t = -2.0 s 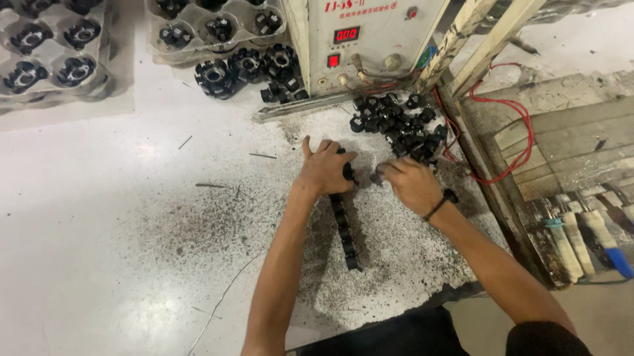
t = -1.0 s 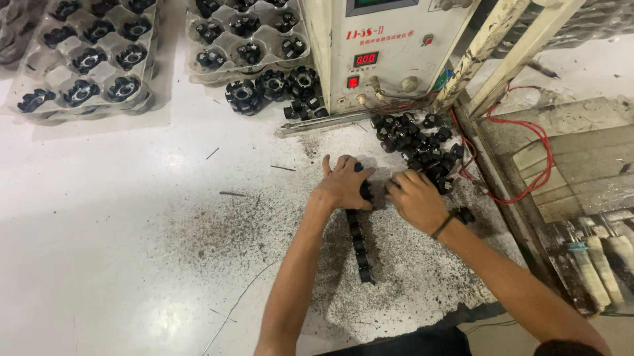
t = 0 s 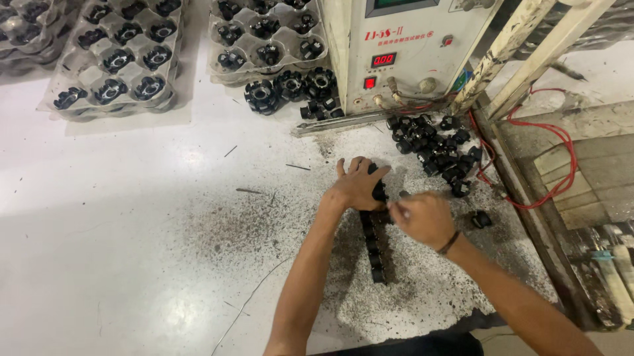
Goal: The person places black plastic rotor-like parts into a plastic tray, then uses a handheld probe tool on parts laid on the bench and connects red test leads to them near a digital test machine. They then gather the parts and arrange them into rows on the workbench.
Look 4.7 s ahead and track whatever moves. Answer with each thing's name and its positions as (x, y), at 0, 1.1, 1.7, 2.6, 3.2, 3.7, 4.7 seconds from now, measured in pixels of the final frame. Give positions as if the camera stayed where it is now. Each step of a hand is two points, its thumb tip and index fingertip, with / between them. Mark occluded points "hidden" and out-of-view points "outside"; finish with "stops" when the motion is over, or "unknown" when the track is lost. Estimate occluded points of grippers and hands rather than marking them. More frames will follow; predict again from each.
small black plastic part: hidden (427, 184) (393, 227) (395, 223) stops
small black plastic part: hidden hidden hidden (423, 203) (416, 235) (400, 249) hidden
left hand: (384, 212)/(388, 167) (381, 226)/(387, 165) (383, 227)/(381, 172) (384, 238)/(386, 186) (384, 236)/(385, 231) (384, 238)/(388, 233) (385, 252)/(389, 244)
right hand: (392, 200)/(400, 203) (419, 196)/(412, 179) (395, 236)/(400, 236) (425, 213)/(416, 194) (419, 254)/(422, 237) (404, 271)/(406, 250) (409, 266)/(413, 250)

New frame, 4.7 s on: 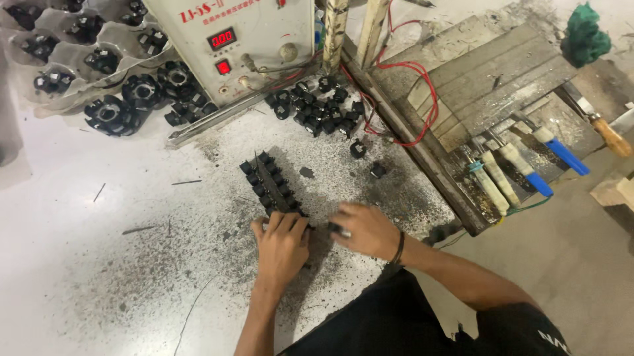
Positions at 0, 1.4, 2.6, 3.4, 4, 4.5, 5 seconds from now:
small black plastic part: (335, 228) (303, 236) stops
small black plastic part: (358, 149) (318, 249) stops
small black plastic part: hidden hidden (274, 145) (285, 155) (284, 156) (280, 148) (280, 148)
small black plastic part: hidden hidden hidden hidden (296, 167) (278, 158) (284, 164)
small black plastic part: hidden hidden hidden hidden hidden (314, 133) (308, 182)
left hand: (304, 232)/(305, 223) (313, 244)/(311, 240) (264, 160)/(267, 152) (284, 152)/(289, 139) (294, 164)/(296, 146) (300, 177)/(299, 149) (302, 177)/(300, 150)
right hand: (332, 234)/(331, 218) (326, 263)/(330, 259) (289, 132)/(296, 123) (308, 154)/(305, 147) (327, 173)/(317, 163) (322, 138)/(313, 134) (314, 186)/(319, 184)

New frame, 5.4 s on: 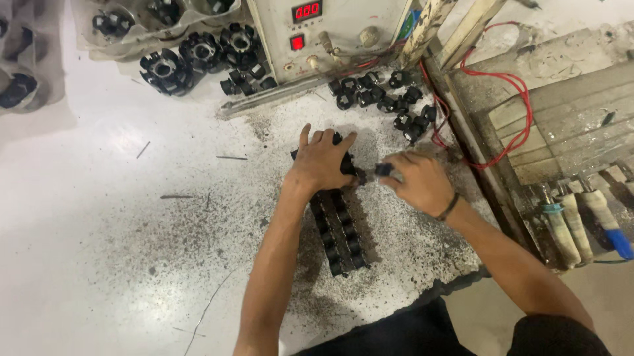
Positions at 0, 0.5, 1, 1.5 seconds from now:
small black plastic part: (383, 169) (355, 191) hidden hidden
small black plastic part: hidden (402, 119) (366, 204) (357, 203)
small black plastic part: hidden hidden (411, 137) (387, 160)
left hand: (354, 185)/(353, 135) (356, 186)/(354, 137) (358, 203)/(357, 138) (360, 192)/(352, 162)
right hand: (382, 177)/(383, 167) (393, 136)/(395, 133) (367, 209)/(375, 209) (394, 172)/(385, 155)

